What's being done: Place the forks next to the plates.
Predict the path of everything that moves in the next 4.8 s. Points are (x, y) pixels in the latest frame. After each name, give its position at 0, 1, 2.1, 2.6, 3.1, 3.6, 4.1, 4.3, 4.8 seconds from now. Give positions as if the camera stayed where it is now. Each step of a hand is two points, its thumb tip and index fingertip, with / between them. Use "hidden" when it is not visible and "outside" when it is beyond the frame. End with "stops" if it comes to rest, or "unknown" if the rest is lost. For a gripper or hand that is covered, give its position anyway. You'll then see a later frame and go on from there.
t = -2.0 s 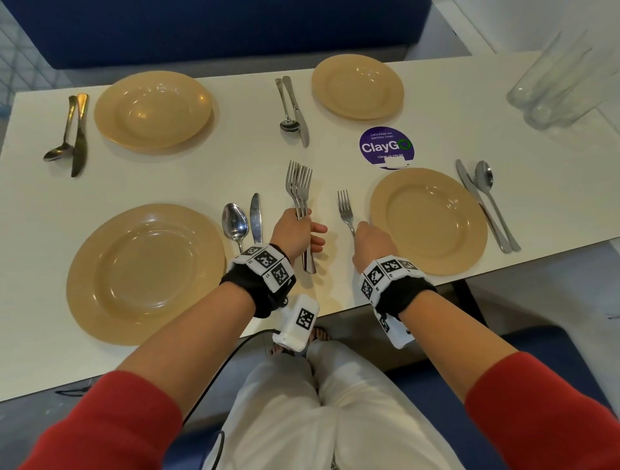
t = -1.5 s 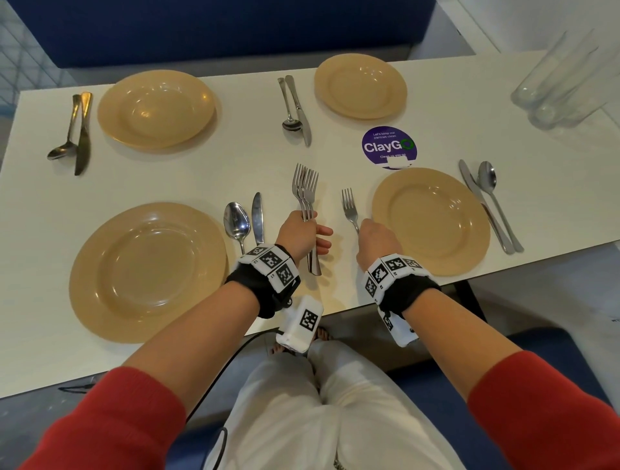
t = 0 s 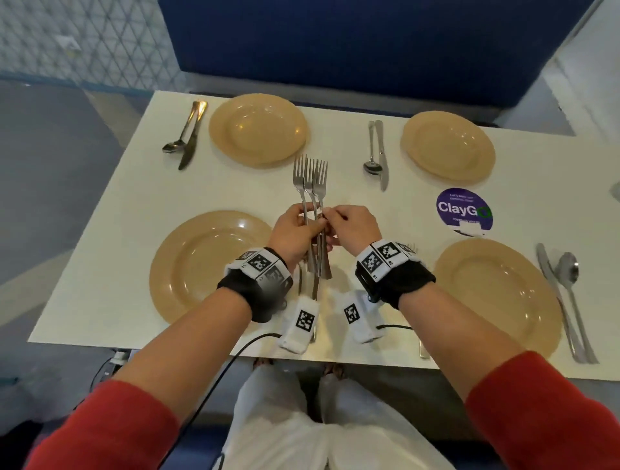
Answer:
silver fork: (322, 215) (121, 272) (139, 267) stops
silver fork: hidden (103, 199) (131, 234) (129, 232) hidden hidden hidden hidden hidden
silver fork: (306, 211) (86, 205) (120, 234) (119, 232) (254, 213) (302, 237) (282, 232) (262, 231) (301, 247)
silver table knife: (315, 289) (315, 289) (315, 289) (315, 289) (315, 289) (325, 281) (310, 248) (286, 254) (313, 279)
silver spoon: (299, 272) (299, 272) (299, 272) (299, 272) (299, 272) (299, 272) (300, 276) (302, 278) (337, 279)
left hand: (323, 222)/(320, 211) (95, 218)/(104, 209) (141, 262)/(130, 256) (144, 258)/(132, 257) (257, 238)/(261, 242) (310, 275)/(307, 263) (309, 269)/(295, 257) (294, 267)/(275, 254) (320, 288)/(303, 271)
right hand: (323, 210)/(323, 230) (126, 263)/(117, 273) (150, 249)/(151, 245) (141, 258)/(144, 249) (303, 244)/(317, 250) (318, 284)/(332, 287) (311, 250)/(309, 256) (298, 266)/(307, 272) (334, 277)/(341, 274)

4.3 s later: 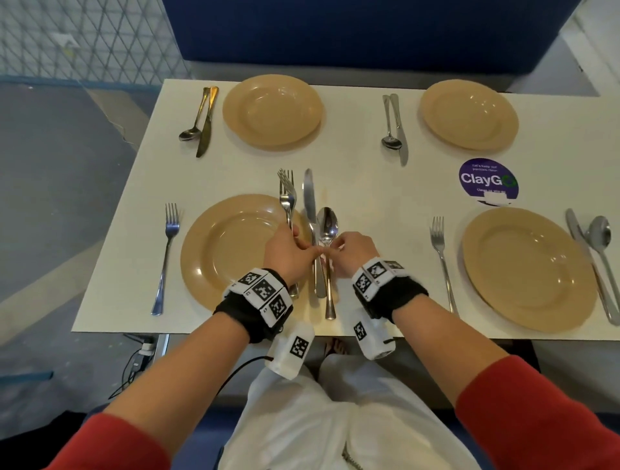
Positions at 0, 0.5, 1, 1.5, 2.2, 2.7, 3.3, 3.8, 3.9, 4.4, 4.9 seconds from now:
silver fork: hidden hidden hidden hidden hidden hidden (329, 182) (374, 142) (379, 141) (456, 142) (536, 126)
silver fork: (289, 211) (327, 225) (335, 224) (331, 223) (332, 225) (331, 225) (315, 181) (344, 143) (342, 145) (445, 119) (467, 108)
silver table knife: (314, 233) (341, 257) (337, 265) (330, 269) stops
silver spoon: (328, 257) (363, 256) (356, 259) (343, 260) stops
left hand: (322, 245)/(303, 233) (349, 265)/(330, 250) (343, 271)/(329, 249) (329, 268)/(322, 249) (329, 271)/(323, 250) (335, 271)/(323, 250) (323, 185)/(334, 191) (354, 145)/(362, 154) (352, 150)/(360, 154) (449, 127)/(453, 134) (469, 105)/(476, 113)
right hand: (325, 244)/(334, 251) (361, 254)/(367, 251) (346, 261)/(356, 254) (336, 263)/(343, 253) (338, 265)/(343, 254) (339, 263)/(343, 254) (340, 188)/(340, 209) (375, 128)/(373, 136) (379, 128)/(378, 141) (466, 134)/(456, 133) (548, 131)/(544, 133)

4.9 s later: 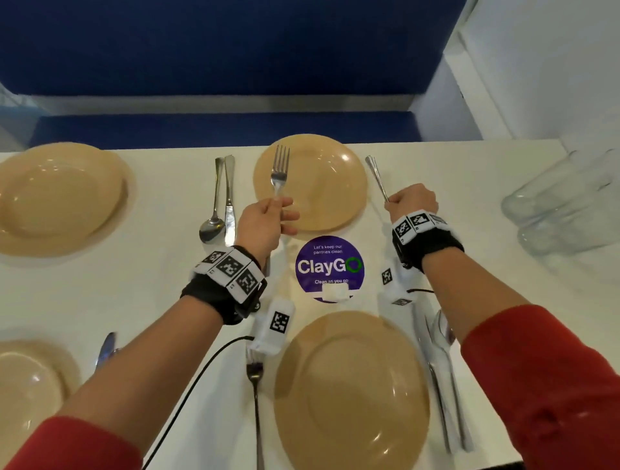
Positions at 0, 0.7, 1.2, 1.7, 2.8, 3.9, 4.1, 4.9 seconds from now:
silver fork: (384, 192) (379, 192) (374, 171) (379, 197) (379, 197) (379, 197) (370, 177) (374, 181)
silver fork: (276, 197) (306, 196) (294, 200) (226, 216) (136, 184) (137, 174) (144, 178) (149, 179)
left hand: (274, 196)/(292, 199) (300, 202)/(314, 202) (292, 208)/(298, 195) (236, 219)/(223, 210) (150, 192)/(158, 186) (146, 195)/(149, 198) (145, 200)/(147, 203) (144, 203)/(146, 205)
right hand: (390, 204)/(389, 203) (386, 198)/(385, 196) (374, 171)/(374, 162) (241, 218)/(231, 208) (169, 210)/(179, 194) (285, 191)/(293, 167) (365, 191)/(369, 178) (379, 193)/(376, 183)

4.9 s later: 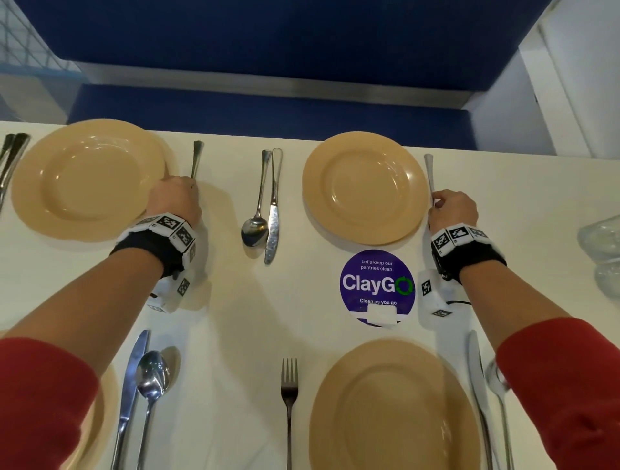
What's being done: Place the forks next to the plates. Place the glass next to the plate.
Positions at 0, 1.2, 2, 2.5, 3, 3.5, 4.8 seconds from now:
silver fork: (195, 170) (186, 168) (186, 168) (185, 191) stops
clear drinking glass: hidden hidden hidden hidden outside outside (312, 241)
clear drinking glass: hidden hidden hidden hidden outside outside (473, 322)
left hand: (186, 193)/(186, 195) (180, 196)/(181, 198) (182, 197)/(182, 198) (316, 194)/(309, 166) outside outside (348, 256)/(296, 221)
right hand: (439, 207)/(435, 194) (438, 211)/(434, 197) (436, 207)/(433, 196) (454, 203)/(470, 184) outside outside (439, 327)/(478, 290)

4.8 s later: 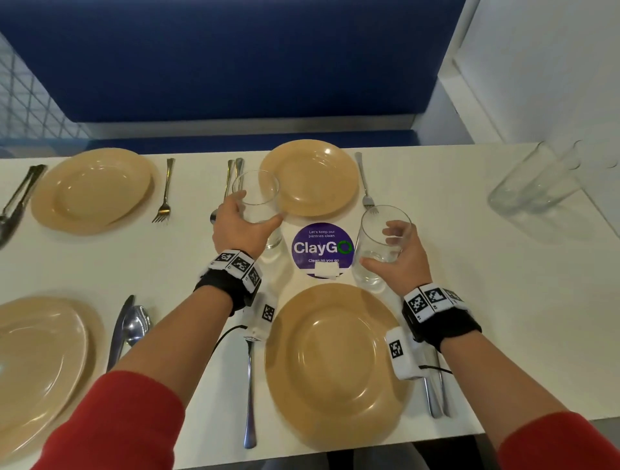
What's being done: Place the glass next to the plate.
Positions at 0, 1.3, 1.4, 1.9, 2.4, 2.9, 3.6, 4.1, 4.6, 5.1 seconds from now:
clear drinking glass: (520, 180) (520, 180) (520, 180) (520, 180) (520, 180) (511, 171) (324, 123) (141, 172) outside (11, 226)
clear drinking glass: (560, 180) (560, 180) (560, 180) (560, 180) (560, 180) (565, 170) (449, 66) (235, 144) (80, 196) (89, 246)
left hand: (282, 211)/(244, 192) (275, 217)/(234, 195) (279, 220)/(224, 196) (480, 199)/(451, 159) (550, 198)/(508, 162) (544, 192)/(507, 169) (363, 125)/(313, 112) (146, 167)/(115, 161) outside (10, 241)/outside
right hand: (360, 259)/(385, 227) (372, 269)/(393, 232) (371, 270)/(394, 231) (481, 208)/(497, 200) (570, 196)/(609, 180) (545, 184)/(573, 165) (429, 70)/(470, 37) (197, 154)/(230, 116) (31, 212)/(73, 177) (51, 266)/(84, 226)

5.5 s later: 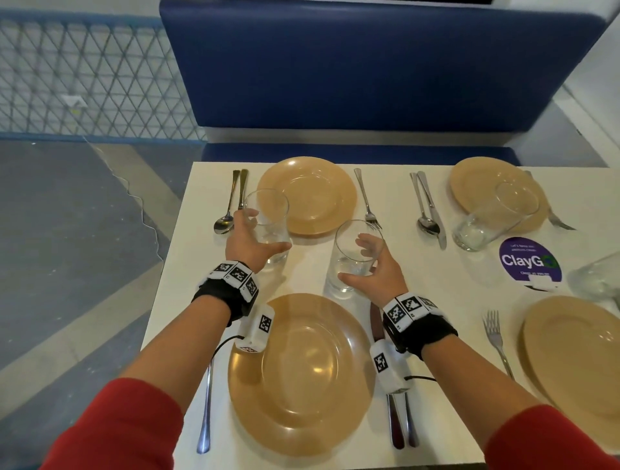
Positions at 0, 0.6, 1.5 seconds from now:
left hand: (290, 244)/(259, 216) (279, 242)/(246, 211) (274, 235)/(240, 209)
right hand: (340, 277)/(358, 237) (346, 278)/(362, 241) (350, 289)/(365, 249)

